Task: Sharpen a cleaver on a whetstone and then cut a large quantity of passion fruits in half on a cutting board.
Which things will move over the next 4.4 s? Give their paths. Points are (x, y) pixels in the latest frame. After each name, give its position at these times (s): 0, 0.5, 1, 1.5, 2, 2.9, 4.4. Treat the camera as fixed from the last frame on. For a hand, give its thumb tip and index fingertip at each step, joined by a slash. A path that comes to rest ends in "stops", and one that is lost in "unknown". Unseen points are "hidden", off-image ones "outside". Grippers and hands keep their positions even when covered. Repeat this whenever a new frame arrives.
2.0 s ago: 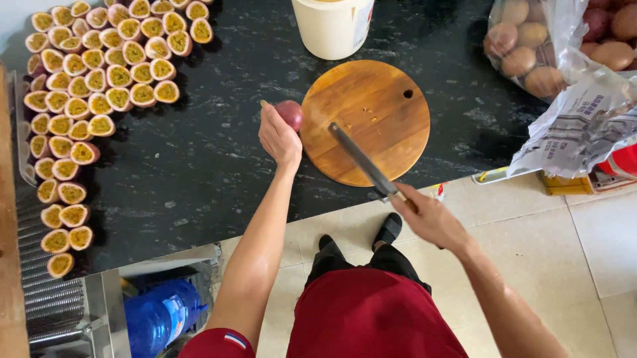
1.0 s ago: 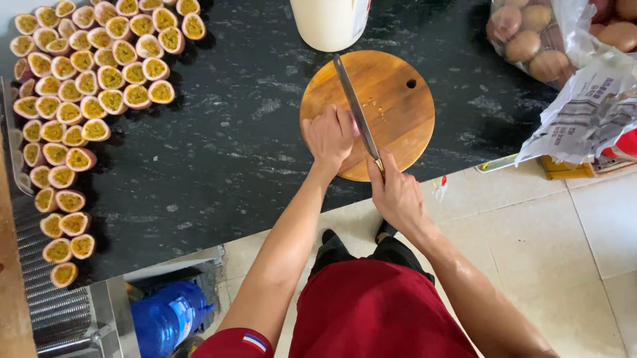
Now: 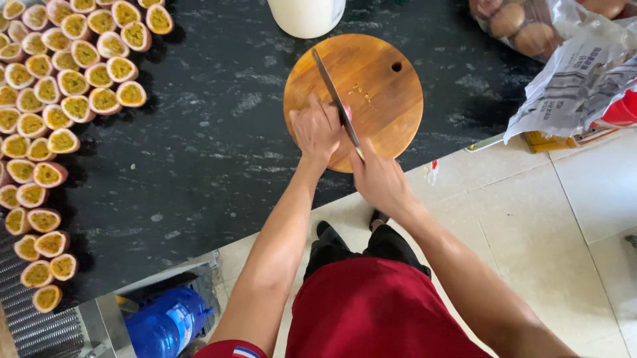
steel cleaver with wooden handle: (339, 107) (336, 112) (374, 116) (349, 106) (345, 90) (356, 90) (383, 114)
purple passion fruit: (339, 114) (339, 112) (320, 122) (316, 102) (315, 91) (103, 134) (86, 137)
passion fruit half: hidden hidden (361, 115) (361, 115) (361, 115) (361, 115) (340, 108)
left hand: (333, 101)/(328, 111) (324, 100)/(322, 106) (296, 111)/(293, 90) (338, 110)/(313, 90) (335, 96)/(309, 81) (128, 137)/(87, 137) (356, 119)/(332, 99)
right hand: (354, 155)/(360, 147) (347, 154)/(356, 149) (392, 162)/(395, 141) (382, 145)/(375, 114) (386, 134)/(378, 103) (374, 132)/(379, 113) (410, 153)/(407, 126)

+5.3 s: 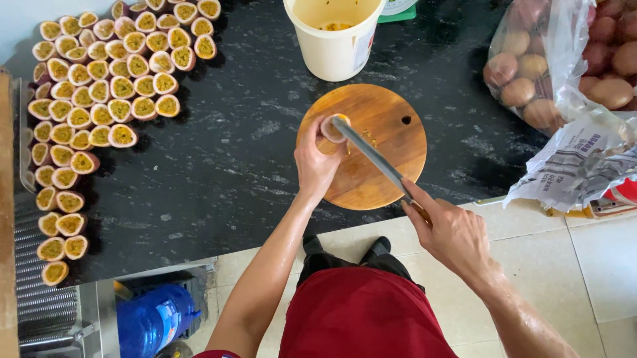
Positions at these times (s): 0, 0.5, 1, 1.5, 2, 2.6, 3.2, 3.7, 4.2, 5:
steel cleaver with wooden handle: (377, 162) (381, 164) (382, 162) (391, 157) (382, 146) (359, 192) (402, 173) (414, 136) (397, 166) (346, 150)
passion fruit half: (335, 127) (337, 124) (337, 121) (283, 134) (115, 163) (105, 158) stops
orange-brown passion fruit: hidden hidden hidden hidden hidden hidden hidden (622, 93) (367, 120) (343, 150)
left hand: (347, 143)/(326, 116) (347, 141)/(328, 113) (348, 138)/(327, 110) (297, 141)/(272, 125) (134, 164)/(98, 163) (136, 159)/(101, 158) (484, 69)/(489, 42) (602, 112)/(607, 88) (346, 100)/(354, 108) (331, 138)/(333, 148)
right hand: (408, 210)/(408, 180) (413, 212)/(413, 180) (414, 210)/(414, 179) (410, 200)/(414, 174) (399, 186)/(404, 165) (377, 225)/(378, 210) (417, 201)/(412, 183) (441, 198)/(434, 185) (407, 195)/(408, 176) (359, 194)/(363, 181)

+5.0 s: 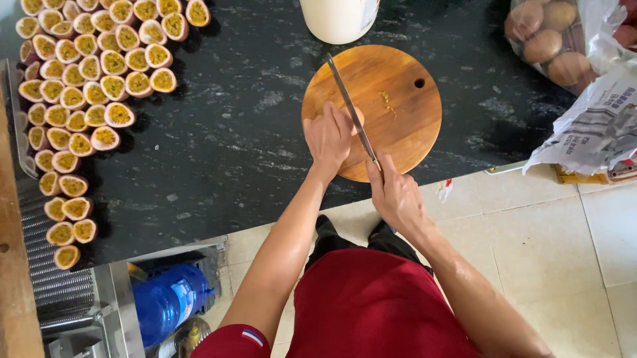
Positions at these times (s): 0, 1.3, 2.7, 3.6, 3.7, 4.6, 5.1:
steel cleaver with wooden handle: (356, 119) (361, 136) (368, 129) (381, 123) (399, 117) (393, 153) (395, 158)
orange-brown passion fruit: (352, 119) (353, 116) (282, 132) (145, 107) stops
passion fruit half: hidden hidden (372, 106) (372, 106) (372, 106) (304, 81) (158, 152)
left hand: (339, 108)/(341, 118) (340, 107)/(340, 120) (295, 145)/(273, 119) (198, 100)/(152, 86) (265, 107)/(243, 85) (318, 93)/(289, 56) (174, 152)/(145, 142)
right hand: (371, 165)/(375, 152) (373, 175)/(377, 163) (392, 171)/(393, 154) (390, 166)/(399, 150) (405, 161)/(415, 148) (420, 180)/(413, 176) (426, 187)/(420, 182)

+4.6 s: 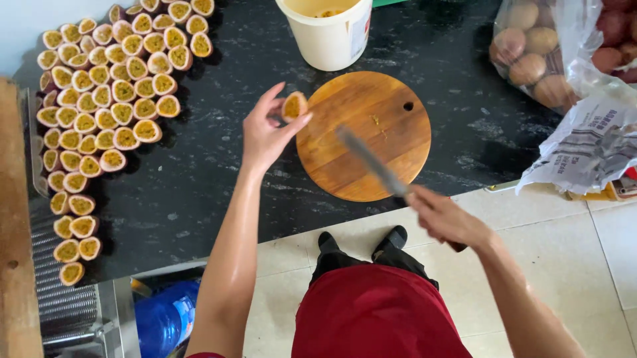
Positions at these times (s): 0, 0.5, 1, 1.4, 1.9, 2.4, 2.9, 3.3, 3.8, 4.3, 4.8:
steel cleaver with wooden handle: (383, 173) (386, 178) (415, 144) (408, 145) (393, 165) (412, 112) (428, 159) (382, 159) (357, 150) (344, 142) (350, 160)
passion fruit half: (294, 106) (161, 173) (113, 188) (99, 188) stops
brownish passion fruit: hidden hidden hidden hidden hidden hidden outside (356, 101) (338, 143) stops
left hand: (308, 118)/(281, 84) (175, 173)/(148, 165) (130, 189)/(83, 186) (120, 185)/(68, 180) (469, 102)/(496, 56) (604, 44)/outside (627, 46)/outside (332, 79)/(350, 95) (329, 131)/(328, 137) (331, 130)/(332, 138) (331, 133)/(332, 140)
right hand: (409, 199)/(403, 195) (417, 207)/(412, 201) (441, 175)/(436, 177) (432, 178)/(429, 179) (412, 188)/(409, 178) (452, 177)/(440, 171) (447, 177)/(433, 165) (404, 192)/(401, 178) (373, 191)/(377, 174) (360, 186)/(365, 172) (367, 206)/(369, 195)

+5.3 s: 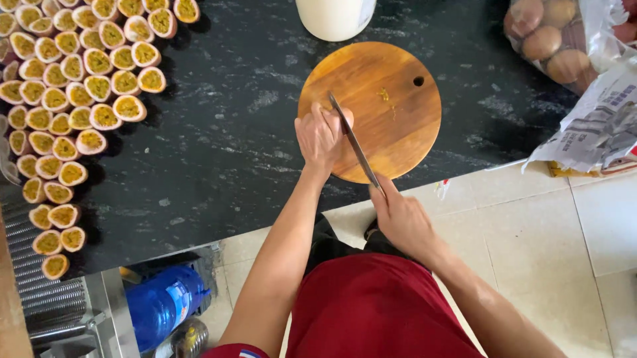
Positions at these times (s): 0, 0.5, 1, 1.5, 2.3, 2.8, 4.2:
steel cleaver with wooden handle: (357, 149) (348, 133) (360, 144) (356, 135) (375, 129) (414, 127) (379, 136)
brownish passion fruit: (341, 119) (332, 119) (317, 133) (173, 147) (115, 143) stops
passion fruit half: hidden (355, 110) (355, 110) (355, 110) (355, 110) (360, 108) (94, 170)
left hand: (336, 113)/(329, 129) (333, 108)/(328, 115) (335, 145)/(316, 113) (193, 149)/(167, 141) (156, 137)/(95, 127) (367, 124)/(360, 89) (122, 169)/(69, 160)
right hand: (374, 193)/(377, 176) (365, 174)/(366, 162) (381, 179)/(381, 167) (375, 172)/(375, 158) (392, 173)/(394, 162) (430, 168)/(429, 159) (401, 168)/(399, 172)

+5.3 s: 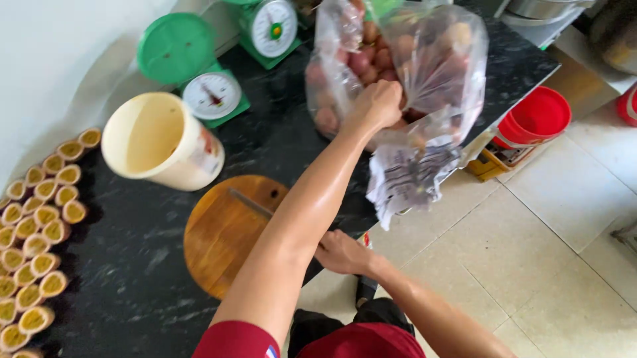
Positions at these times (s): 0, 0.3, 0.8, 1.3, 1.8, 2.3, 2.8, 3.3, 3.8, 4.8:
steel cleaver with wooden handle: (261, 209) (276, 206) (269, 209) (249, 216) (265, 242) (237, 256) (221, 257) (243, 279) (240, 273) (236, 260)
dark red passion fruit: hidden hidden (430, 88) (377, 86) (214, 238) (228, 252) (228, 252) (231, 252) (236, 246) (215, 268)
left hand: (392, 106)/(393, 101) (465, 74)/(446, 31) (458, 103)/(442, 88) (389, 104)/(372, 71) (192, 228)/(212, 233) (213, 248)/(216, 248) (214, 246)/(222, 249) (219, 246)/(220, 248) (218, 245)/(219, 246) (227, 277)/(206, 259)
right hand: (313, 245)/(310, 241) (330, 243)/(324, 238) (324, 242)/(310, 232) (303, 249)/(301, 248) (289, 268)/(292, 254) (264, 291)/(267, 268) (251, 294)/(254, 273) (265, 315)/(267, 293) (267, 310)/(266, 289) (265, 288)/(267, 270)

